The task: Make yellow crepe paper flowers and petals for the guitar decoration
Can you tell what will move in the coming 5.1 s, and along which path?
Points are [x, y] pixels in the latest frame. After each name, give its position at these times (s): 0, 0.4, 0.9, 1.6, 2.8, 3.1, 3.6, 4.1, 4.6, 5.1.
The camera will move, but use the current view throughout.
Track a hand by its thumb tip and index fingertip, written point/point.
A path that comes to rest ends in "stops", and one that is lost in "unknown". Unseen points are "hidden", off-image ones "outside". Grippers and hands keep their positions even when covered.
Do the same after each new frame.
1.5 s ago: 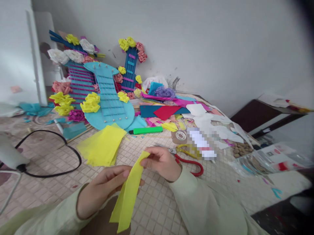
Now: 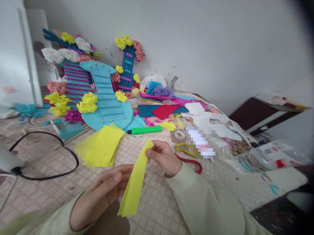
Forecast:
yellow crepe paper piece: [135, 181] [139, 178] [138, 178] [136, 177] [130, 193] [129, 193] [126, 197] [125, 198] [128, 197] [129, 198]
left hand: [123, 173]/[135, 170] [120, 164]/[114, 190] [125, 172]/[129, 188] [130, 182]/[136, 168] [133, 176]/[134, 173] [131, 169]/[131, 175] [129, 167]/[129, 175] [130, 170]/[130, 179] [130, 170]/[131, 172] [132, 170]/[135, 175]
right hand: [145, 152]/[144, 153] [148, 150]/[145, 151] [147, 150]/[145, 151] [145, 152]/[144, 153] [138, 164]/[138, 162] [138, 166]/[133, 166] [135, 173]/[130, 173] [131, 177]/[128, 176] [124, 177]/[131, 177] [126, 177]/[128, 179]

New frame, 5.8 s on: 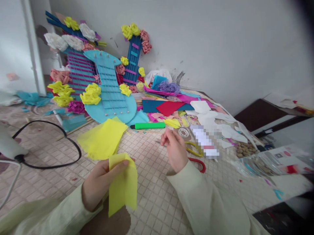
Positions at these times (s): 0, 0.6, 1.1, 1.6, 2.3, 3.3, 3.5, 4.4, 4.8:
yellow crepe paper piece: [123, 183] [126, 188] [125, 189] [122, 194] [122, 196] [121, 191] [120, 188] stops
left hand: [132, 161]/[133, 162] [136, 168]/[133, 158] [137, 171]/[134, 173] [137, 171]/[129, 178] [138, 173]/[131, 181] [135, 168]/[128, 177] [132, 168]/[126, 174] [134, 165]/[127, 174] [134, 165]/[129, 174]
right hand: [165, 131]/[164, 141] [134, 165]/[134, 166] [135, 165]/[134, 167] [133, 168]/[133, 169] [133, 166]/[134, 168] [132, 167]/[133, 169] [134, 165]/[133, 164] [139, 165]/[138, 168] [144, 152]/[145, 157]

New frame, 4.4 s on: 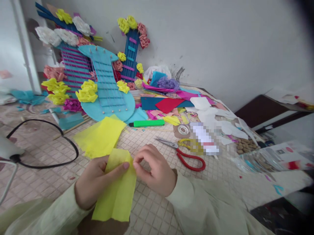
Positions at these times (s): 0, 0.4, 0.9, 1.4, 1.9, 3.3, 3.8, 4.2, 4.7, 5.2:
yellow crepe paper piece: [117, 187] [118, 186] [130, 186] [134, 187] [135, 188] stops
left hand: [132, 163]/[125, 172] [132, 164]/[128, 172] [128, 157]/[127, 159] [126, 161]/[128, 162] [130, 166]/[135, 165] [126, 175]/[136, 166] [125, 175]/[135, 166] [125, 176]/[135, 167] [125, 180]/[135, 167] [126, 181]/[134, 168]
right hand: [137, 163]/[136, 167] [143, 150]/[143, 155] [136, 159]/[137, 162] [139, 161]/[136, 161] [139, 159]/[135, 162] [139, 161]/[134, 162] [138, 161]/[134, 162] [138, 161]/[135, 164] [138, 161]/[134, 163] [138, 162]/[131, 164]

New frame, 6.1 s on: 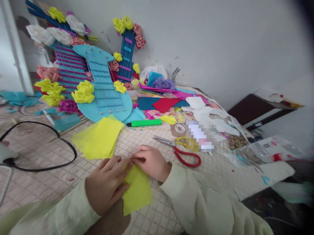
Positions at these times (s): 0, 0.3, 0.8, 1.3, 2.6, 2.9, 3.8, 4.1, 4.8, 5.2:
yellow crepe paper piece: [136, 188] [137, 188] [136, 187] [137, 186] [125, 154] [130, 199] [132, 186] [128, 187] [125, 184] [127, 184]
left hand: [126, 179]/[134, 167] [127, 179]/[134, 167] [129, 179]/[135, 168] [127, 173]/[135, 165] [116, 163]/[117, 159] [124, 187]/[121, 193] [129, 172]/[127, 180] [127, 170]/[129, 171] [127, 161]/[127, 165] [131, 165]/[123, 170]
right hand: [133, 159]/[130, 161] [133, 160]/[130, 161] [134, 160]/[130, 162] [138, 156]/[135, 155] [153, 133]/[150, 130] [151, 146]/[150, 126] [147, 148]/[147, 130] [151, 139]/[146, 131] [150, 133]/[153, 143] [145, 146]/[144, 132]

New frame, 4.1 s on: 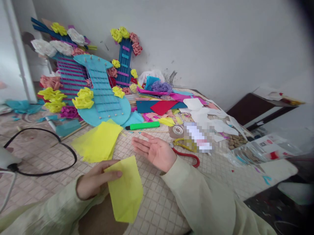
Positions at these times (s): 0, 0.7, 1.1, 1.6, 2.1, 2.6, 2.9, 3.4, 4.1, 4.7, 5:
yellow crepe paper piece: [126, 189] [124, 186] [125, 186] [125, 187] [125, 187] [125, 188] [127, 190] [116, 193] [119, 177] [126, 178] [126, 179]
left hand: [125, 172]/[127, 174] [125, 164]/[125, 167] [129, 167]/[121, 172] [129, 168]/[122, 173] [128, 168]/[122, 174] [128, 167]/[123, 173] [129, 169]/[126, 171] [131, 177]/[129, 175] [124, 160]/[124, 159] [130, 167]/[132, 164] [129, 166]/[131, 166]
right hand: [148, 141]/[143, 134] [147, 135]/[150, 145] [142, 148]/[142, 135] [142, 147]/[141, 139] [142, 147]/[140, 140] [147, 148]/[140, 132] [164, 145]/[137, 131] [164, 142]/[137, 133] [145, 141]/[149, 146] [138, 159]/[137, 158] [135, 163]/[131, 164]

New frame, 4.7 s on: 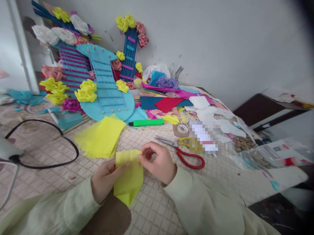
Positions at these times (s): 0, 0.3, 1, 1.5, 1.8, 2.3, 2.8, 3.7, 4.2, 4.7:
yellow crepe paper piece: [129, 176] [128, 178] [125, 181] [126, 181] [126, 182] [127, 185] [126, 183] [124, 183] [122, 182] [123, 181]
left hand: [134, 166]/[135, 162] [132, 164]/[134, 164] [135, 167]/[131, 171] [138, 169]/[133, 170] [137, 171]/[133, 175] [137, 172]/[133, 181] [136, 173]/[131, 182] [136, 171]/[132, 181] [135, 169]/[127, 183] [134, 167]/[128, 179]
right hand: [141, 157]/[141, 157] [139, 161]/[134, 162] [137, 163]/[133, 155] [132, 164]/[133, 167] [132, 162]/[132, 166] [132, 162]/[132, 165] [133, 161]/[133, 164] [134, 162]/[132, 166] [130, 167]/[133, 168] [130, 169]/[134, 169]

